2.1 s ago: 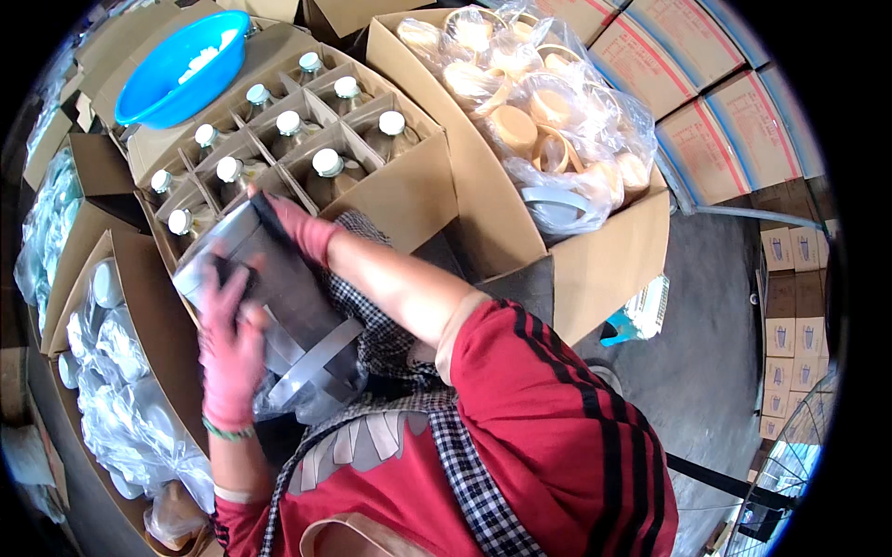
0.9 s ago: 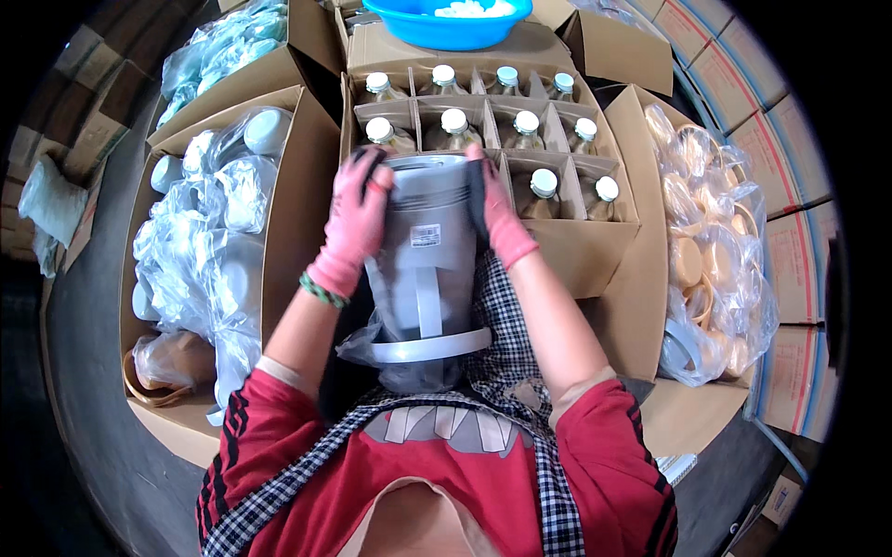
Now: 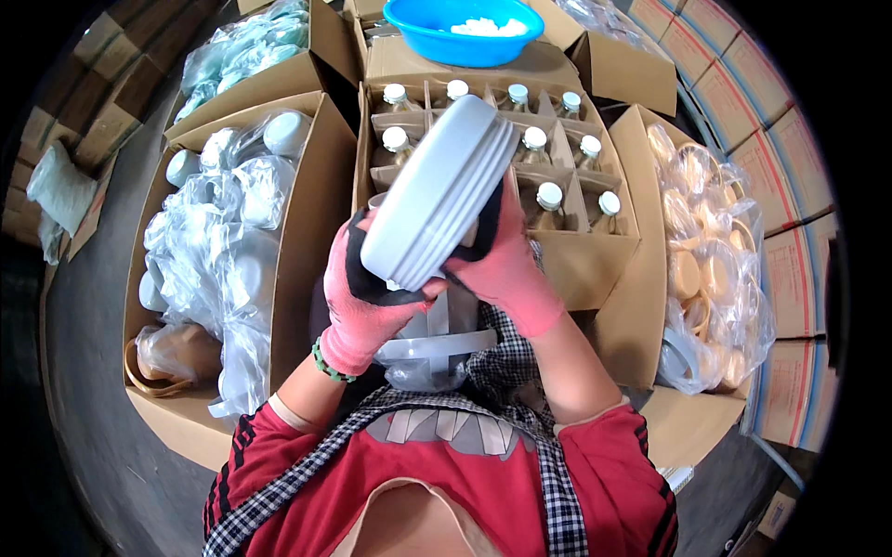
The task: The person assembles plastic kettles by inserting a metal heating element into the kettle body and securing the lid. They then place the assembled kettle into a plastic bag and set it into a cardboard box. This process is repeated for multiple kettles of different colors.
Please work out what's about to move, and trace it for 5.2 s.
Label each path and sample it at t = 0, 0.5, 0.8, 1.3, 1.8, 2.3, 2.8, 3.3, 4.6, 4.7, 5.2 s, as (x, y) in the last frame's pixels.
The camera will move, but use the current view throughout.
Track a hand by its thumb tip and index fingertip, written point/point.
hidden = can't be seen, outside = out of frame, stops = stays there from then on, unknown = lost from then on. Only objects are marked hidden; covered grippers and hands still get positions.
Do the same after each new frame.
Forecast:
gray plastic kettle body: (429, 327) (429, 327) (429, 327) (429, 327) (429, 327) (429, 327) (412, 272) (431, 278) (439, 269) (436, 271) (442, 267)
round gray screw-on base lid: (438, 191) (327, 154) (337, 162) (323, 167) (283, 186) (283, 172) (315, 218) (327, 214) (442, 188) (435, 189) (444, 187)
shiny silver inner flask: (546, 210) (546, 210) (547, 216) (562, 183) (487, 65) (395, 121) (427, 196) (429, 206) hidden hidden hidden
left hand: (437, 282)/(370, 219) (293, 184)/(309, 168) (300, 192)/(315, 178) (299, 202)/(309, 181) (324, 143)/(355, 131) (303, 158)/(333, 142) (338, 180)/(373, 167) (361, 183)/(384, 178) (409, 204)/(404, 172) (386, 182)/(400, 172) (393, 167)/(387, 162)
right hand: (435, 227)/(467, 157) (528, 162)/(535, 157) (534, 208)/(551, 180) (572, 157)/(593, 131) (648, 122)/(629, 127) (474, 135)/(462, 144) (464, 216)/(451, 163) (432, 225)/(449, 196) (492, 161)/(470, 171) (487, 174)/(474, 176) (519, 152)/(494, 160)

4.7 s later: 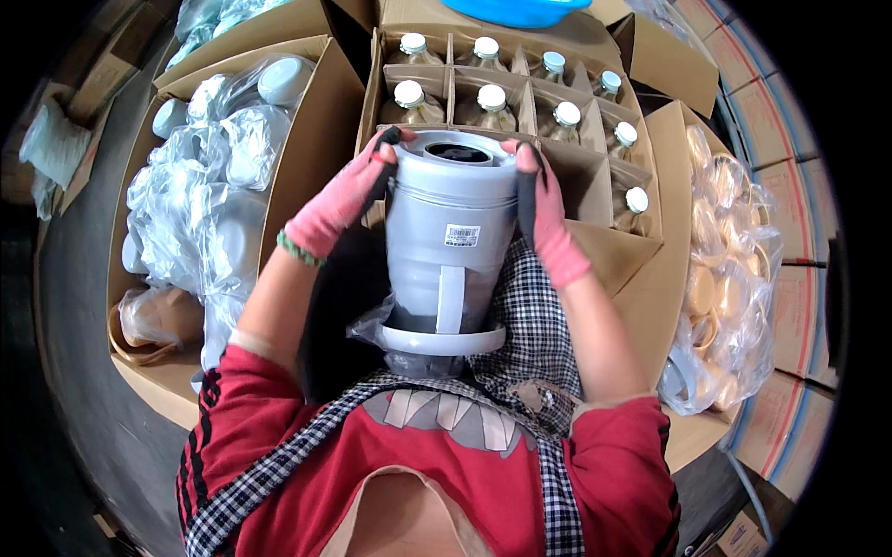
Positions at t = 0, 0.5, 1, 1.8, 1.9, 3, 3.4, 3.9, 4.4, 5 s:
gray plastic kettle body: (449, 265) (458, 256) (443, 259) (458, 254) (440, 260) (444, 292) (431, 286) (440, 282) (483, 264) (566, 310)
round gray screw-on base lid: (457, 160) (468, 159) (439, 166) (466, 166) (435, 170) (487, 256) (470, 244) (470, 233) (524, 192) (664, 341)
clear plastic bag: (390, 348) (390, 348) (390, 348) (390, 348) (390, 348) (390, 348) (390, 348) (390, 348) (395, 337) (473, 253)
left hand: (400, 147)/(418, 135) (409, 127)/(403, 119) (387, 130)/(399, 137) (411, 131)/(420, 132) (402, 143)/(411, 134) (446, 166)/(482, 189) (432, 157)/(472, 184) (427, 152)/(462, 172) (399, 157)/(425, 162) (398, 244)/(404, 216)
right hand: (521, 152)/(503, 149) (564, 135)/(530, 136) (514, 168)/(493, 151) (558, 137)/(538, 130) (510, 152)/(495, 151) (530, 255)/(518, 246) (501, 246)/(501, 243) (446, 242)/(470, 225) (481, 344)/(479, 337) (639, 348)/(661, 320)

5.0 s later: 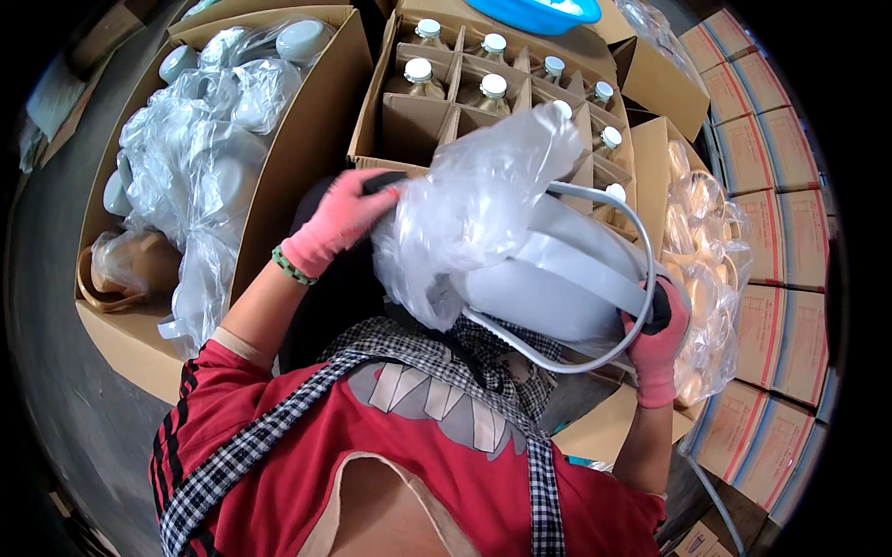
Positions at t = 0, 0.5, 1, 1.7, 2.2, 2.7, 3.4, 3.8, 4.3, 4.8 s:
gray plastic kettle body: (551, 272) (533, 237) (458, 199) (481, 187) (457, 183) (500, 188) (500, 188) (500, 188) (500, 188) (495, 231)
round gray screw-on base lid: (644, 299) (628, 176) (492, 95) (511, 89) (495, 99) (498, 100) (498, 100) (498, 100) (498, 100) hidden
clear plastic bag: (467, 209) (286, 23) (352, 89) (370, 111) (351, 168) (381, 174) (460, 8) (467, 66) (472, 108) (442, 139)
left hand: (399, 190)/(404, 169) (153, 45)/(170, 39) (239, 183)/(238, 154) (349, 279)/(363, 262) (271, 149)/(320, 116) (332, 250)/(343, 184) (388, 73)/(394, 68) (394, 163)/(408, 157) (376, 172)/(391, 148) (314, 329)/(336, 304)
right hand: (620, 309)/(640, 284) (517, 298)/(510, 287) (432, 248)/(412, 231) (422, 127)/(392, 118) (372, 284)/(348, 267) (423, 184)/(407, 188) (543, 109)/(545, 97) (501, 194)/(505, 175) (505, 249)/(503, 237) (396, 246)/(404, 233)

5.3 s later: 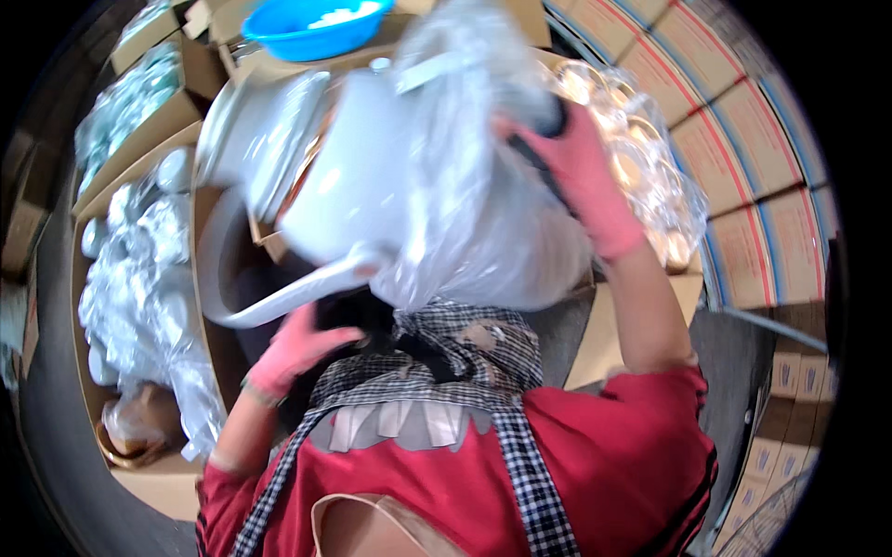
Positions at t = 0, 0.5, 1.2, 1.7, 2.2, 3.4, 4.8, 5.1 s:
gray plastic kettle body: (404, 188) (425, 208) (374, 285) (371, 254) (380, 239) (389, 249) stops
clear plastic bag: (481, 181) (491, 210) (362, 298) (355, 277) (362, 270) (362, 276) stops
left hand: (352, 329)/(332, 278) (396, 266)/(351, 174) (227, 294)/(224, 272) (243, 274)/(227, 239) (276, 273)/(237, 226) (297, 319)/(287, 289) (292, 303)/(286, 274) (292, 303)/(285, 276)
right hand: (496, 126)/(515, 108) (546, 235)/(570, 191) (595, 195)/(614, 186) (621, 175)/(634, 181) (575, 169)/(569, 170) (622, 231)/(622, 242) (661, 243)/(661, 248) (675, 257)/(677, 258)

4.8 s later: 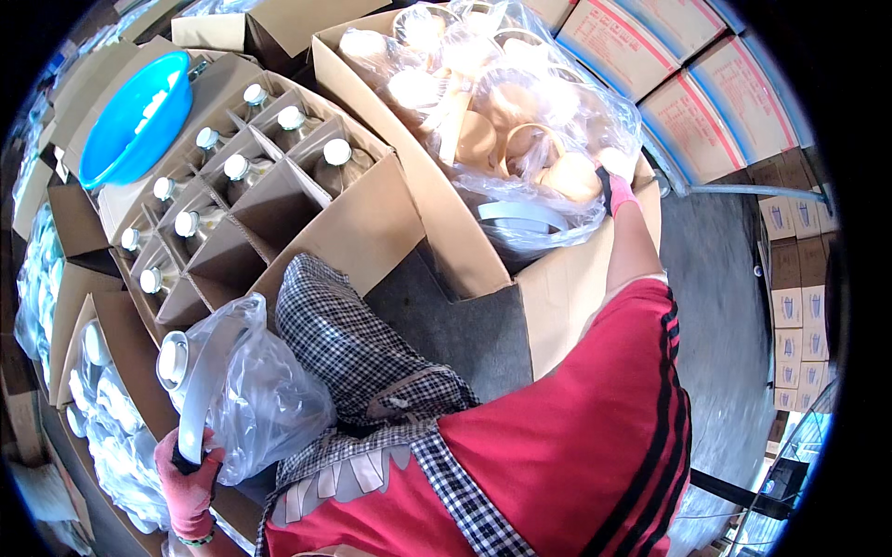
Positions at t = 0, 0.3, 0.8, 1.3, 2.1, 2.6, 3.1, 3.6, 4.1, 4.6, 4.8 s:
gray plastic kettle body: (248, 397) (248, 399) (247, 393) (248, 393) (198, 334) (241, 263) (469, 166) (541, 148) (582, 177) (547, 163) (547, 163)
clear plastic bag: (262, 397) (262, 399) (261, 393) (261, 392) (203, 341) (244, 280) (485, 184) (559, 165) (579, 187) (545, 164) (545, 164)
beige kettle in plastic bag: (564, 174) (564, 174) (562, 179) (564, 175) (682, 435) (602, 418) (585, 396) (579, 384) (572, 381) (559, 374) (553, 376)
left hand: (217, 455)/(199, 436) (217, 456)/(199, 438) (218, 448)/(195, 427) (221, 450)/(201, 429) (62, 334)/(52, 292) unknown
right hand: (596, 163)/(600, 165) (618, 173)/(621, 172) (508, 149)/(528, 150) (559, 149)/(555, 159) unknown

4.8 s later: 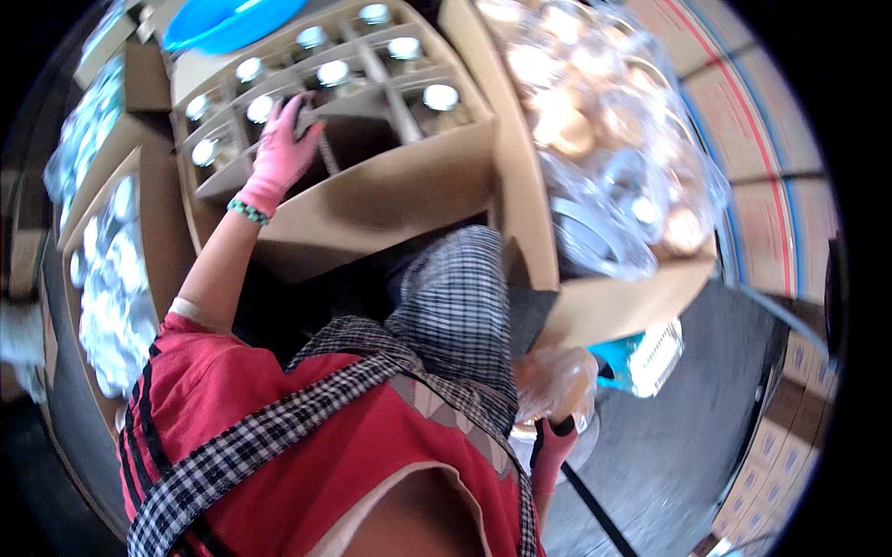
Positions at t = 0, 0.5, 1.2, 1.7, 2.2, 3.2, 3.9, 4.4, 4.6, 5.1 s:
beige kettle in plastic bag: (555, 387) (581, 400) (581, 405) (561, 406) (555, 417) (545, 407) (530, 412) (537, 407) (541, 417) (657, 478)
gray plastic cup cap: hidden (327, 203) (327, 203) hidden hidden (485, 107) (670, 212) (648, 214) (654, 209) (656, 272)
left hand: (320, 126)/(309, 96) (221, 198)/(226, 197) (273, 222)/(270, 221) (321, 201)/(320, 201) (293, 219)/(293, 216) (457, 116)/(427, 72) (667, 190)/(645, 178) (634, 222)/(648, 208) (632, 216)/(643, 188) (415, 283)/(430, 254)
right hand: (543, 416)/(556, 412) (570, 405)/(570, 403) (568, 393)/(570, 390) (547, 431)/(553, 429) (530, 431)/(540, 428) (523, 408)/(531, 402) (499, 421)/(508, 417) (505, 413)/(515, 410) (519, 419)/(525, 421) outside

